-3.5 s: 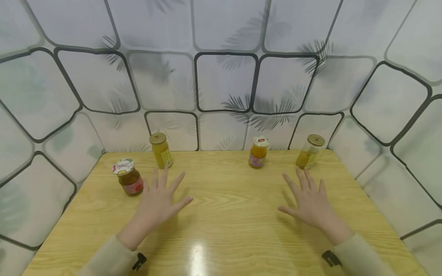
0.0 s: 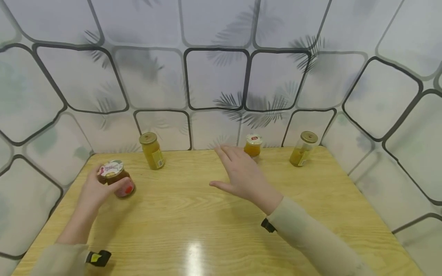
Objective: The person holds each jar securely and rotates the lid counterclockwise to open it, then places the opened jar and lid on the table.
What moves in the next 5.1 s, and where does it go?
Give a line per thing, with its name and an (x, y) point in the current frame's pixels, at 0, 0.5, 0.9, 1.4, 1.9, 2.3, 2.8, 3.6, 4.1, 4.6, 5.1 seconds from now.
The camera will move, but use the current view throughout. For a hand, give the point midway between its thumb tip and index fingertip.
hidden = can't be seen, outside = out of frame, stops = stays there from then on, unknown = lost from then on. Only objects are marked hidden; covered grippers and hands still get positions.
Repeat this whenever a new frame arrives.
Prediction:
dark jam jar with pink label: (119, 180) (119, 181) (118, 181) (128, 181) (148, 179) (172, 173) (196, 173) (210, 180) (214, 183) (216, 182) (220, 183)
white patterned jar lid: (111, 168) (111, 168) (111, 168) (121, 169) (142, 166) (167, 159) (195, 158) (211, 166) (214, 169) (217, 166) (221, 167)
left hand: (113, 171) (122, 175) (124, 176) (132, 178) (156, 177) (179, 172) (203, 172) (220, 176) (223, 181) (226, 182) (229, 182)
right hand: (212, 164) (202, 168) (200, 171) unknown

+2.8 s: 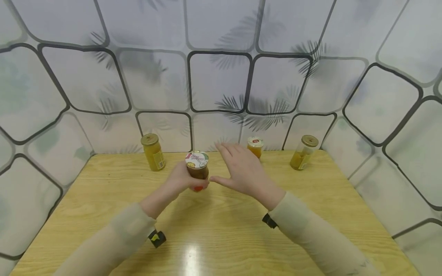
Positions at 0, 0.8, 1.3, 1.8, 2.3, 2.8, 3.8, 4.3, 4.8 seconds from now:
dark jam jar with pink label: (198, 174) (212, 182) (216, 185) (219, 184) (222, 185) (224, 188) (225, 187) stops
white patterned jar lid: (197, 159) (213, 167) (217, 170) (221, 167) (225, 168) (225, 171) (227, 171) (228, 170) (230, 165)
left hand: (205, 174) (221, 178) (225, 183) (227, 184) (230, 184) (232, 187) stops
right hand: (213, 160) (207, 165) (210, 167) (209, 167) (213, 168) (212, 174) (221, 170) (224, 169) (225, 165)

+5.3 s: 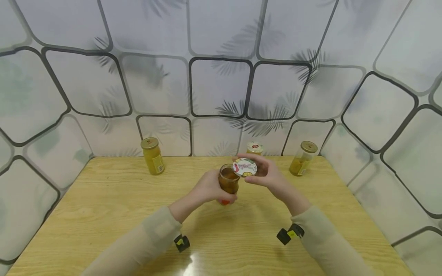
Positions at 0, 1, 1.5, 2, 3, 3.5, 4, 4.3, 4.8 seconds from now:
dark jam jar with pink label: (229, 184) (240, 176) (248, 173) (258, 177) (267, 182) (272, 185) (281, 188) (286, 189) (286, 188)
white patterned jar lid: (244, 167) (281, 178) (292, 188) (295, 196) (297, 205) (295, 213) (295, 216) stops
left hand: (235, 189) (245, 181) (254, 177) (263, 180) (273, 184) (277, 185) (281, 190) (285, 191) (286, 191)
right hand: (239, 167) (276, 177) (286, 187) (291, 194) (292, 204) (291, 212) (292, 216) stops

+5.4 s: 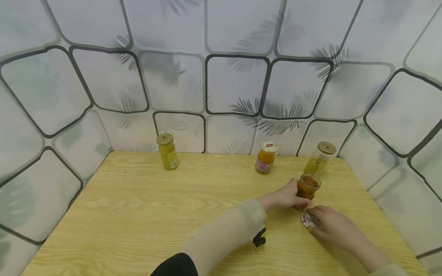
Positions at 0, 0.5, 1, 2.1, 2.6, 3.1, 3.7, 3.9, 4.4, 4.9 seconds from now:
left hand: (305, 193) (307, 193) (307, 193) (302, 185) (281, 171) (256, 150) (222, 129) (210, 123) (181, 120) (167, 128)

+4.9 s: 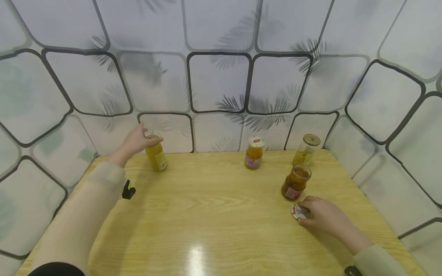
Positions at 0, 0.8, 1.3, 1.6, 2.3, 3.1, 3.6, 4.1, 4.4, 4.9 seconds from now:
tall yellow glass jar: (156, 156) (155, 154) (156, 154) (155, 153) (157, 153) (158, 155) (157, 153) (162, 150) (169, 150) (182, 151)
gold metal jar lid: (152, 138) (151, 140) (151, 140) (151, 140) (151, 140) (153, 142) (154, 137) (159, 133) (166, 132) (182, 134)
left hand: (153, 129) (159, 150) (162, 152) (162, 152) (162, 153) (162, 156) (161, 154) (169, 151) (177, 151) (192, 154)

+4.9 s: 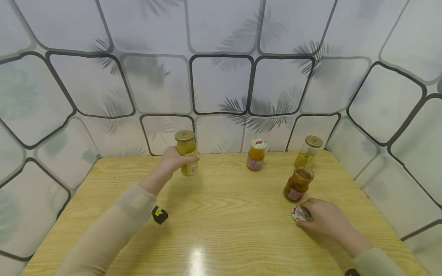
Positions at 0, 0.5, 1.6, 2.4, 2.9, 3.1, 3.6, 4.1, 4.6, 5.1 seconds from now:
tall yellow glass jar: (187, 153) (206, 159) (227, 170) (237, 175) (240, 180) (240, 181) (239, 180) (239, 181) stops
gold metal jar lid: (184, 136) (205, 139) (229, 151) (240, 157) (244, 160) (244, 161) (244, 160) (243, 162) (243, 164) (245, 166)
left hand: (195, 155) (213, 162) (234, 175) (244, 179) (248, 184) (248, 185) (246, 184) (247, 185) stops
right hand: (297, 216) (297, 217) (288, 185) (246, 154) (232, 158) (233, 160) (234, 162) (234, 165) (234, 168) (237, 171)

